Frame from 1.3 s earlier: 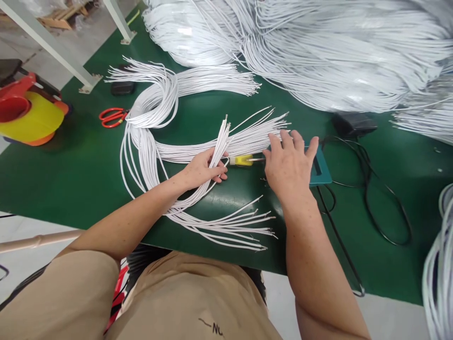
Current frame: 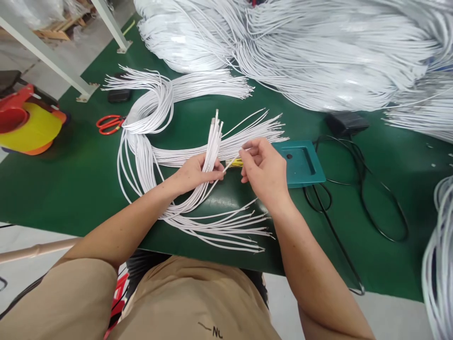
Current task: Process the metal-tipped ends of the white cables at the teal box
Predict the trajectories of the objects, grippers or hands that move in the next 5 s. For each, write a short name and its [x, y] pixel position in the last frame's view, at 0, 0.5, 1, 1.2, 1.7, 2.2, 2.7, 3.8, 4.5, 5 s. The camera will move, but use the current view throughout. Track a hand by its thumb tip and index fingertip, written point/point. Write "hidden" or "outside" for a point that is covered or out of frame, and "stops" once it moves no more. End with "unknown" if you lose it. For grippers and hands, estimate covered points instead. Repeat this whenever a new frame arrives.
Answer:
left hand: [226, 176]/[221, 170] [228, 171]/[218, 167] [228, 168]/[213, 164] [230, 173]/[221, 170] [228, 171]/[216, 165] [227, 170]/[230, 156] [227, 171]/[228, 156] [226, 173]/[225, 159] [222, 170]/[222, 155] [216, 156]/[220, 159]
right hand: [239, 154]/[239, 151] [222, 157]/[225, 164] [225, 156]/[233, 168] [230, 146]/[225, 161] [226, 152]/[231, 168] [228, 159]/[228, 163] [230, 159]/[229, 168] [253, 161]/[245, 165] [232, 166]/[228, 162] [206, 177]/[211, 192]

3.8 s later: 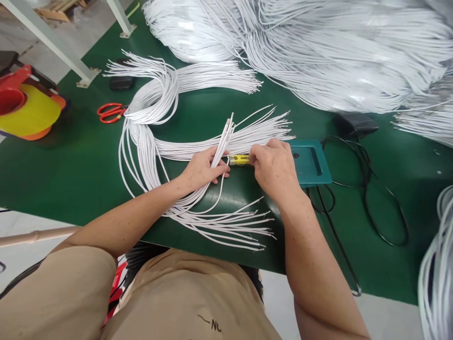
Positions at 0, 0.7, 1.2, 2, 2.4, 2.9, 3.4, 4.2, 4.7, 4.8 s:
left hand: [230, 169]/[230, 155] [226, 166]/[226, 151] [222, 151]/[225, 154] [230, 164]/[220, 160] [231, 169]/[218, 164] [229, 169]/[217, 163] [229, 164]/[213, 160] [230, 162]/[231, 149] [231, 165]/[230, 152] [230, 166]/[229, 153]
right hand: [259, 158]/[250, 162] [237, 162]/[234, 158] [211, 172]/[215, 187] [228, 149]/[230, 159] [235, 142]/[230, 158] [235, 144]/[233, 162] [234, 147]/[239, 166] [235, 155]/[231, 160] [258, 158]/[250, 162] [259, 157]/[250, 162]

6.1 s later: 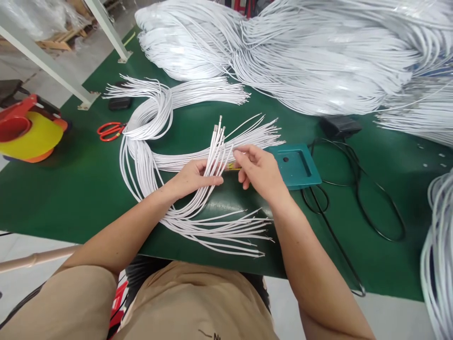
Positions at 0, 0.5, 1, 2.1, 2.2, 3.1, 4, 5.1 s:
left hand: [223, 181]/[223, 170] [225, 173]/[213, 168] [225, 172]/[211, 168] [221, 171]/[225, 157] [220, 171]/[224, 158] [225, 177]/[223, 163] [219, 165]/[221, 163] [226, 173]/[210, 170]
right hand: [230, 156]/[230, 163] [218, 159]/[222, 162] [225, 158]/[232, 169] [228, 160]/[225, 169] [229, 163]/[226, 170] [246, 163]/[242, 166] [212, 207]/[217, 214] [222, 154]/[233, 172]

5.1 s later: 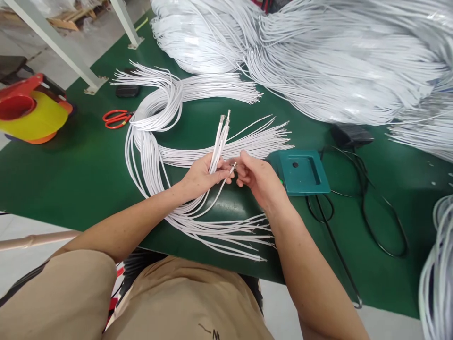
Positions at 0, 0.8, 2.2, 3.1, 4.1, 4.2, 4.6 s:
left hand: [235, 174]/[218, 169] [234, 172]/[234, 159] [229, 173]/[228, 162] [234, 173]/[230, 175] [238, 174]/[217, 171] [238, 174]/[218, 171] [238, 177]/[219, 174]
right hand: [235, 154]/[243, 174] [234, 162]/[231, 167] [267, 156]/[268, 146] [246, 166]/[243, 163] [235, 159]/[240, 172] [237, 155]/[243, 173] [237, 155]/[241, 174]

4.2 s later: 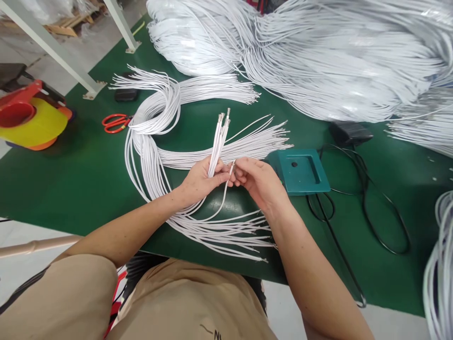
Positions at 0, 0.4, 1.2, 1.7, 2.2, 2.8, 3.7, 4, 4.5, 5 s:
bunch of white metal-tipped cables: [201, 198] [202, 200] [200, 193] [200, 196] [200, 199] [200, 197] [198, 209] [193, 223] [194, 220] [195, 201]
left hand: [237, 175]/[217, 173] [237, 178]/[218, 175] [226, 167]/[227, 149] [228, 173]/[231, 161] [231, 179]/[230, 163] [230, 179]/[230, 164] [222, 186]/[223, 172] [222, 207]/[217, 188] [232, 206]/[215, 197] [230, 172]/[209, 168]
right hand: [235, 156]/[241, 174] [236, 157]/[239, 175] [236, 162]/[233, 165] [236, 165]/[232, 171] [257, 168]/[250, 172] [269, 156]/[273, 145] [219, 225]/[214, 225] [210, 244]/[210, 243] [240, 181]/[243, 185] [229, 162]/[232, 173]

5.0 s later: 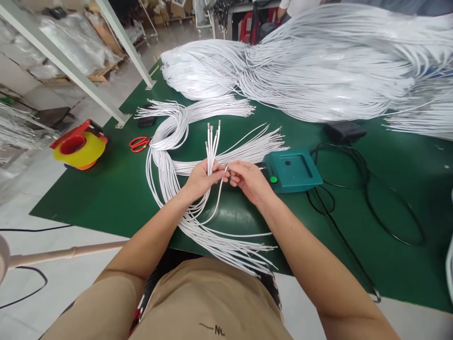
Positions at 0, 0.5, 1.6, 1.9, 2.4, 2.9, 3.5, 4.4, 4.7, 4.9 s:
left hand: [230, 173]/[213, 171] [230, 176]/[218, 175] [229, 175]/[226, 166] [229, 176]/[229, 167] [231, 177]/[231, 169] [228, 174]/[227, 165] [231, 182]/[232, 177] [233, 179]/[222, 176] [231, 178]/[222, 175] [229, 177]/[221, 173]
right hand: [228, 164]/[232, 173] [229, 162]/[235, 175] [250, 172]/[247, 170] [251, 169]/[248, 171] [253, 165]/[252, 160] [230, 179]/[228, 177] [236, 158]/[237, 163] [230, 158]/[236, 176] stops

